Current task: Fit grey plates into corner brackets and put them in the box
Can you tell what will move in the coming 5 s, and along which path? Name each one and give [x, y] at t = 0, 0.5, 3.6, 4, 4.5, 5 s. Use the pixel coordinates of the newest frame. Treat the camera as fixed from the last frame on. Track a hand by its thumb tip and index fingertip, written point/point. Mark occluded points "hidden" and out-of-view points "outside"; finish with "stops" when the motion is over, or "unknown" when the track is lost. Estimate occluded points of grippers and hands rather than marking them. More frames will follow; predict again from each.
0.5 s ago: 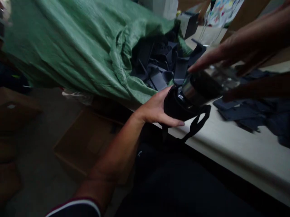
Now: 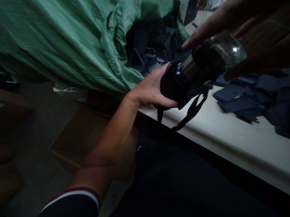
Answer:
bottle in black strapped sleeve: [193, 71] [193, 90] hidden hidden hidden hidden
green woven sack of brackets: [86, 39] [86, 39] [86, 39] [86, 39] [119, 18] [116, 23]
left hand: [181, 106]/[181, 76] [178, 125]/[191, 95] [185, 132]/[180, 120] [177, 78]/[168, 73] [142, 79]/[138, 81] [131, 82]/[129, 82]

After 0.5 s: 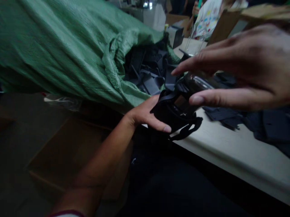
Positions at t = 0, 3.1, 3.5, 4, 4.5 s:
green woven sack of brackets: [82, 51] [82, 51] [82, 51] [124, 44] [119, 47]
left hand: [170, 132]/[180, 106] [178, 139]/[173, 129] [169, 92]/[161, 87] [138, 92]/[134, 93] [128, 93]/[126, 94]
right hand: [194, 103]/[179, 81] [253, 80]/[254, 71] [192, 117]/[188, 110] [189, 119]/[184, 114] [188, 117]/[182, 113]

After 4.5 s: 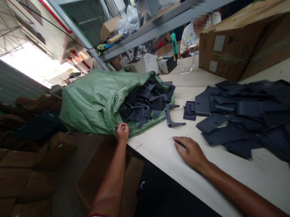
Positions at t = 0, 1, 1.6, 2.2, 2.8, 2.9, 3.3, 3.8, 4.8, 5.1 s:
green woven sack of brackets: [111, 101] [102, 106] stops
dark grey corner bracket: [170, 116] [170, 116] [170, 116] [154, 124] [150, 135] [148, 136] [154, 142] [149, 138] [142, 137] [142, 138]
grey plate with keyhole: hidden hidden hidden hidden [276, 143] [276, 143] [278, 135] [263, 126] [155, 137] [148, 137]
left hand: [127, 125]/[126, 125] [125, 124]/[125, 127] [129, 132]/[127, 127] [150, 134]/[157, 134] [158, 127]/[166, 128] [159, 129]/[168, 133] [170, 135]/[176, 142] [155, 131]/[168, 140] [142, 126]/[156, 127] [146, 125]/[162, 128]
right hand: [176, 144]/[172, 139] [178, 145]/[173, 141] [179, 147]/[174, 143] [167, 128]/[170, 127] [176, 148]/[179, 138] [208, 140]/[214, 130] [272, 141]/outside [261, 134]/[265, 119] [164, 155]/[166, 136] [158, 153]/[158, 138]

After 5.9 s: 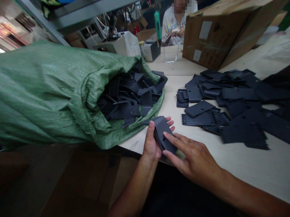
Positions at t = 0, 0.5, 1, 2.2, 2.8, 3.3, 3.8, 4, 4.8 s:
dark grey corner bracket: [158, 136] [159, 128] [163, 135] [172, 138] [148, 124] [160, 137] [162, 137] [163, 139] [160, 152]
grey plate with keyhole: [165, 135] [172, 140] [169, 149] [173, 147] [153, 117] [156, 151] [155, 150] [154, 152] [145, 167]
left hand: [150, 120]/[167, 120] [164, 132]/[173, 114] [153, 115]/[159, 114] [165, 125]/[160, 136] [146, 120]/[149, 121] [148, 120]/[161, 123] [154, 127]/[158, 125] [153, 129]/[156, 127] [139, 136]/[145, 140]
right hand: [168, 153]/[164, 135] [173, 129]/[170, 127] [168, 148]/[168, 142] [173, 127]/[184, 141] [175, 113]/[176, 120] [163, 150]/[161, 148] [160, 144]/[156, 142] [155, 152]/[153, 134] [154, 153]/[160, 163]

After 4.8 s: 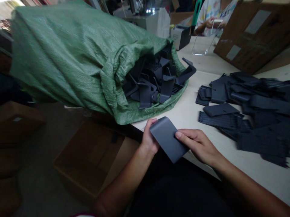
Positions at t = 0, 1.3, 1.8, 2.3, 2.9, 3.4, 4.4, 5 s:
dark grey corner bracket: [169, 139] [113, 139] stops
dark grey corner bracket: hidden hidden hidden [160, 87] [185, 88] [193, 100] [195, 135] [189, 133]
left hand: [156, 118]/[162, 124] [126, 149]/[130, 148] [133, 118]/[138, 118] [154, 84]/[147, 72] [178, 97]/[178, 87] [177, 99]/[181, 97] [181, 118]/[180, 106] [191, 122]/[184, 131]

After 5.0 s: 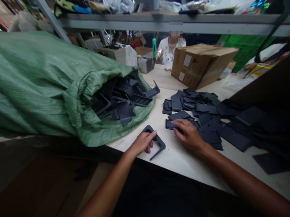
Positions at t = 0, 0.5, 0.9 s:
dark grey corner bracket: [157, 140] [155, 138] [140, 141]
grey plate with keyhole: [179, 115] [176, 118] [176, 108]
left hand: [156, 130]/[155, 141] [162, 131]/[162, 137] [139, 132]/[154, 131]
right hand: [175, 130]/[170, 124] [180, 120]/[174, 116] [177, 117]/[171, 109]

